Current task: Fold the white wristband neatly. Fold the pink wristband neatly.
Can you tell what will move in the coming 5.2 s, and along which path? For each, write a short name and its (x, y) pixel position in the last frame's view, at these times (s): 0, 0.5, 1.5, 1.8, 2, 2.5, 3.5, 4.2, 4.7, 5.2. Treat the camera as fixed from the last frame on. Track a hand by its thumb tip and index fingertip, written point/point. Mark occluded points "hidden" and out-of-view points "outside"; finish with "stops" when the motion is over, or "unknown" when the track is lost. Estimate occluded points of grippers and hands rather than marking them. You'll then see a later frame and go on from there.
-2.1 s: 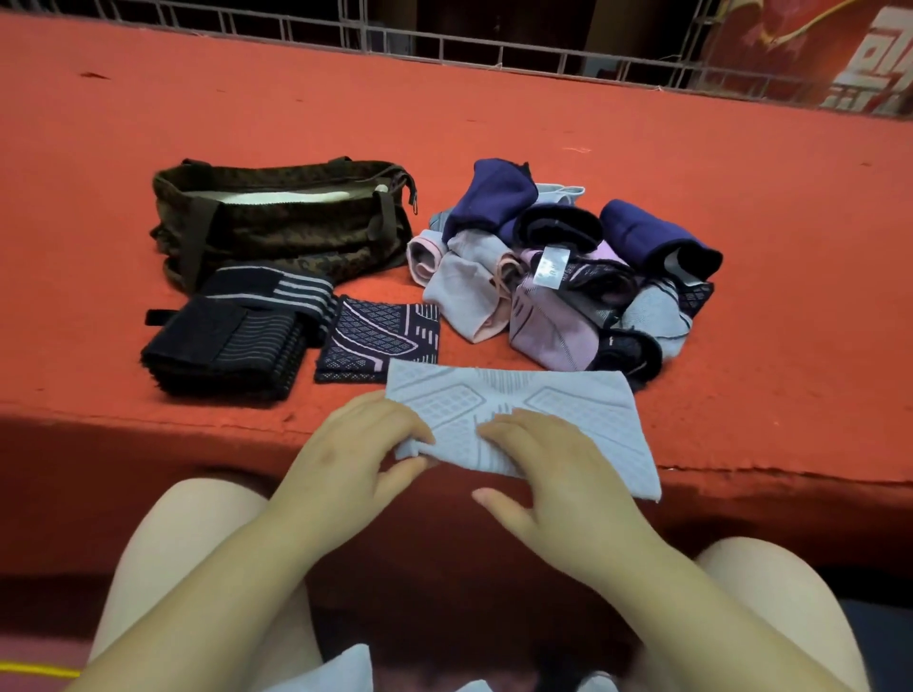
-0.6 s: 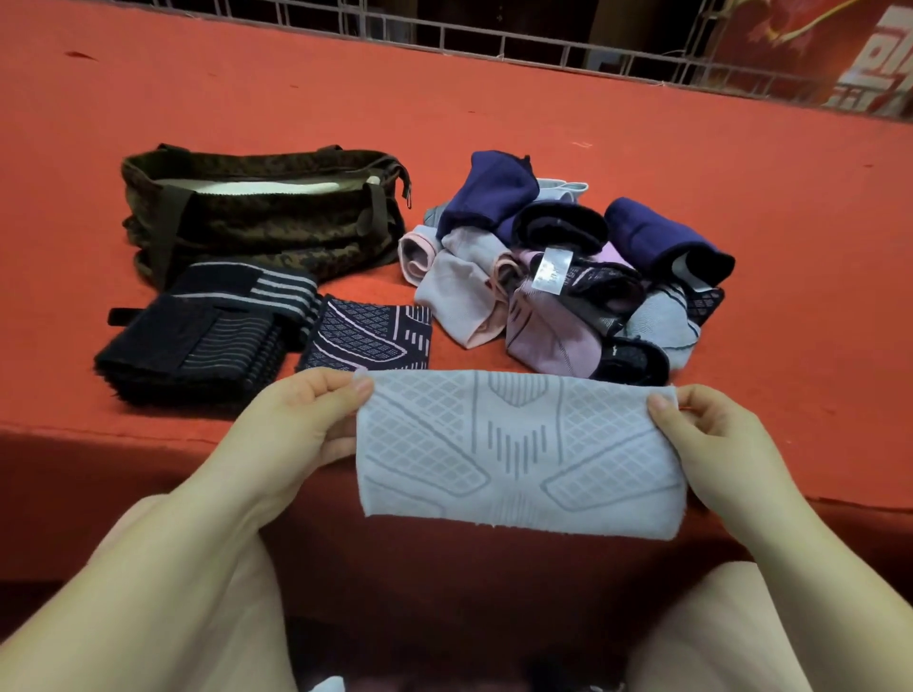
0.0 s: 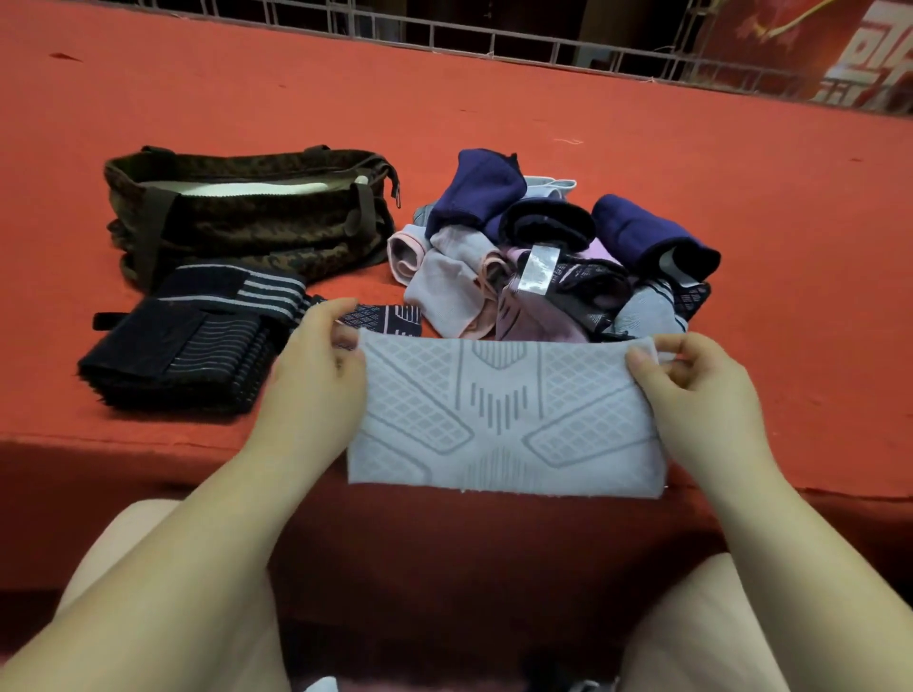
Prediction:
white-grey knit wristband: (502, 414) (493, 426) (534, 446) (551, 460) (550, 464) (511, 475) (367, 315) (366, 322) (378, 332) (352, 333)
left hand: (349, 342)/(356, 300) (422, 488)/(424, 437) (496, 397)/(478, 403) (525, 395)/(506, 383) (527, 409)/(497, 390) (517, 443)/(533, 410) (308, 303)/(303, 278) (362, 329)/(355, 286) (372, 329)/(355, 312) (516, 284)/(518, 254)
right hand: (632, 351)/(634, 346) (553, 441)/(569, 394) (561, 423)/(581, 385) (600, 440)/(628, 386) (597, 446)/(627, 404) (555, 436)/(561, 429) (400, 305)/(423, 301) (378, 327)/(388, 287) (397, 345)/(393, 310) (557, 299)/(579, 266)

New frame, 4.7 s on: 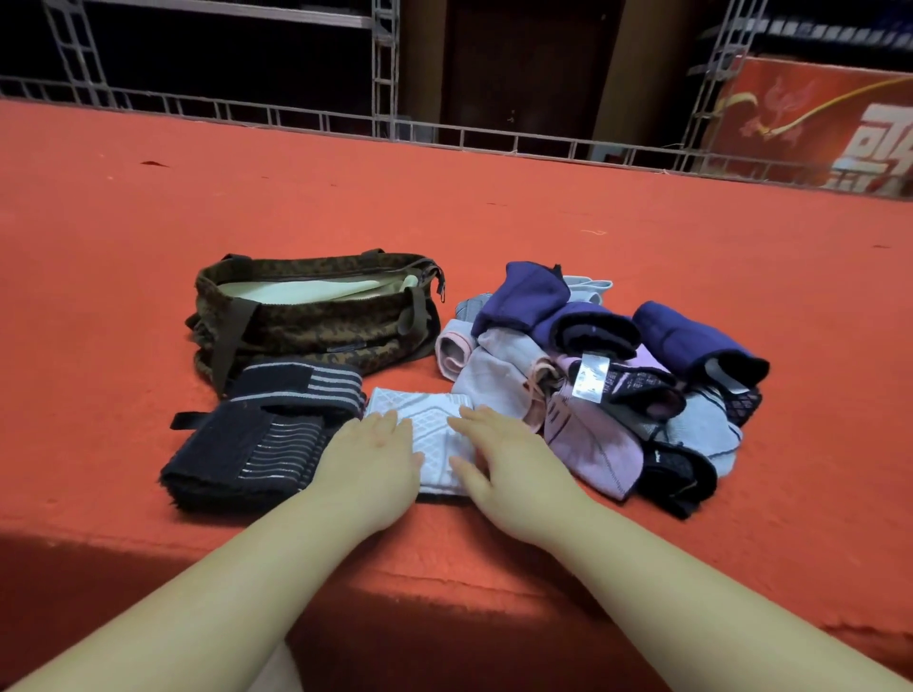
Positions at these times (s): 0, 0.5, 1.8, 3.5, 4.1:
white-grey knit wristband: (432, 435) (410, 438) stops
pink and black patterned wristband: (632, 387) (620, 388) (642, 465) (585, 659) outside
left hand: (426, 433)/(406, 409) (570, 395)/(570, 364) (642, 423)/(620, 433) (386, 548)/(411, 579) outside
right hand: (452, 450)/(445, 412) (610, 408)/(629, 374) (705, 358)/(672, 375) (821, 600)/(778, 614) (804, 599)/(774, 618)

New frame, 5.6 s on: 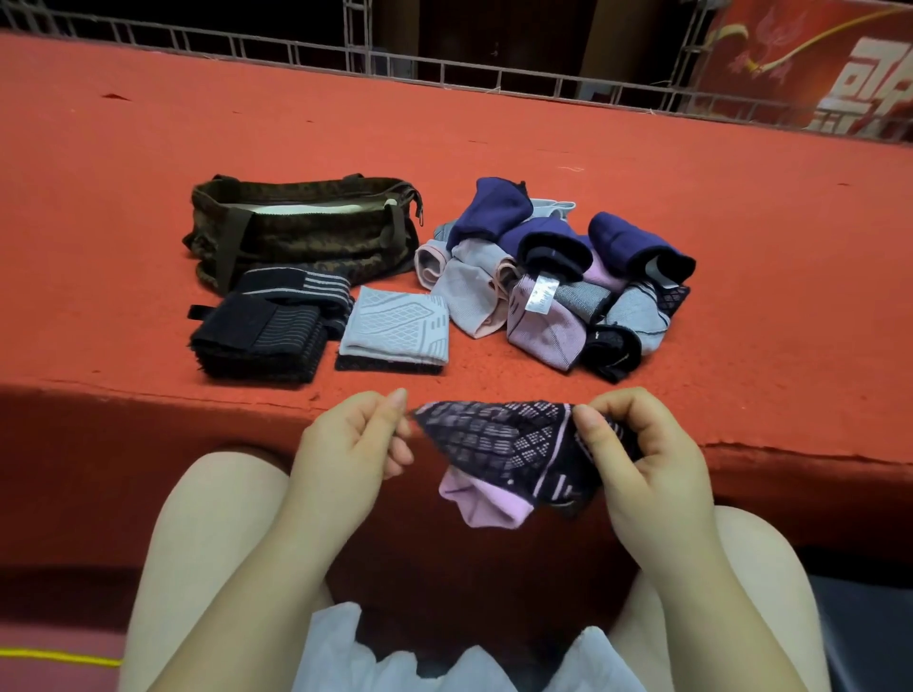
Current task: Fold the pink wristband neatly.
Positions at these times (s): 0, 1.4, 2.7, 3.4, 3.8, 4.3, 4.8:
pink and black patterned wristband: (514, 457) (574, 479) (534, 488) (528, 452) (527, 509) (523, 469) (532, 446)
left hand: (398, 385)/(404, 435) (515, 479)/(519, 448) (468, 479)/(487, 453) (367, 375)/(382, 372) (556, 467)/(561, 404) (473, 452)/(472, 454) (428, 384)/(401, 399)
right hand: (580, 409)/(585, 430) (581, 381)/(580, 412) (580, 416)/(585, 426) (669, 376)/(659, 397) (553, 405)/(559, 408) (615, 365)/(626, 379) (653, 349)/(656, 367)

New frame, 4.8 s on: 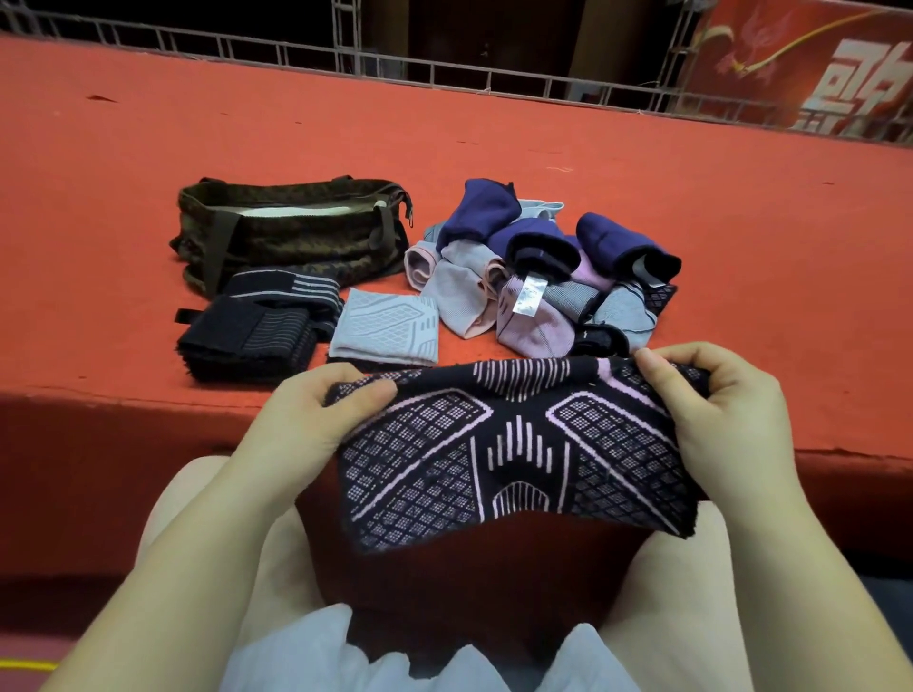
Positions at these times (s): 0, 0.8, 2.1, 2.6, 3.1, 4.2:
pink and black patterned wristband: (519, 445) (549, 398) (516, 376) (519, 396) (557, 424) (427, 303)
left hand: (415, 384)/(389, 400) (524, 432)/(522, 400) (436, 416)/(438, 400) (474, 378)/(478, 367) (535, 382)/(512, 374) (389, 272)/(400, 274)
right hand: (638, 347)/(641, 366) (570, 293)/(567, 314) (500, 429)/(498, 382) (506, 407)/(505, 401) (590, 401)/(598, 373) (453, 321)/(448, 316)

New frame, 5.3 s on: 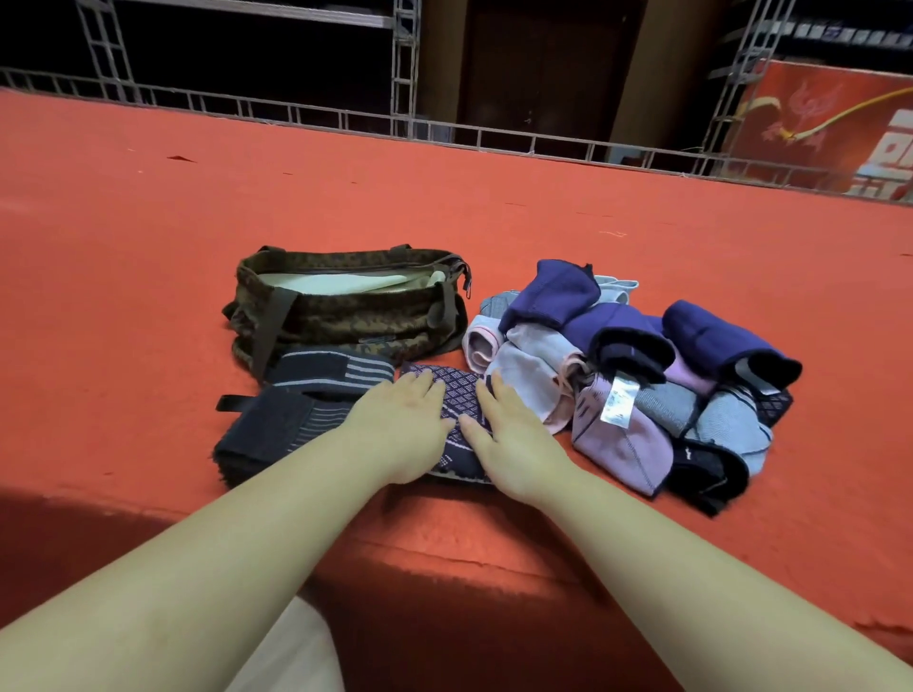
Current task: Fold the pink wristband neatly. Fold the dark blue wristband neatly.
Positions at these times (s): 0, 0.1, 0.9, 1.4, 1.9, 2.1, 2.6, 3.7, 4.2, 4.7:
dark blue wristband with white tag: (621, 341) (621, 341) (608, 335) (613, 340) (653, 320) (638, 374) (557, 683) (610, 629) (634, 638) (660, 648)
left hand: (451, 410)/(440, 365) (451, 421)/(434, 376) (552, 365)/(551, 353) (617, 323)/(603, 320) (657, 254)/(655, 280) (632, 287)/(631, 323) (564, 539)/(547, 586) (506, 554)/(535, 581) unknown
right hand: (461, 412)/(479, 371) (463, 417)/(477, 379) (610, 361)/(617, 340) (640, 321)/(640, 314) (690, 256)/(686, 270) (669, 309)/(668, 335) (574, 666)/(580, 657) (776, 599)/(701, 597) unknown

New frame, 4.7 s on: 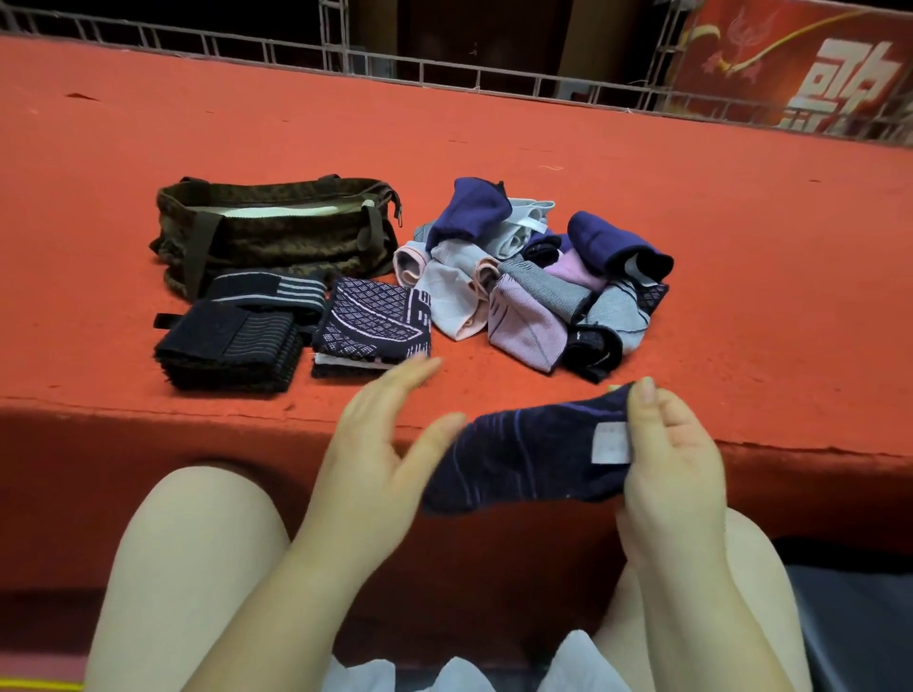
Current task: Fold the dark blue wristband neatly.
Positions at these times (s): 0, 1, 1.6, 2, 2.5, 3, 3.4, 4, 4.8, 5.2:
dark blue wristband with white tag: (528, 454) (461, 531) (559, 428) (524, 476) (468, 465) (495, 536) (524, 523) (476, 532) (526, 534) (455, 499)
left hand: (461, 420)/(457, 368) (495, 501)/(464, 484) (440, 446)/(436, 407) (547, 512)/(512, 463) (472, 426)/(487, 443) (466, 432)/(455, 448) (445, 492)/(438, 490) (476, 437)/(469, 441) (460, 485)/(468, 467) (454, 402)/(434, 382)
right hand: (636, 379)/(600, 404) (521, 461)/(525, 471) (612, 408)/(604, 415) (577, 428)/(568, 435) (503, 477)/(499, 411) (498, 467)/(509, 485) (557, 427)/(559, 454) (499, 458)/(494, 472) (533, 432)/(536, 465) (511, 436)/(517, 399)

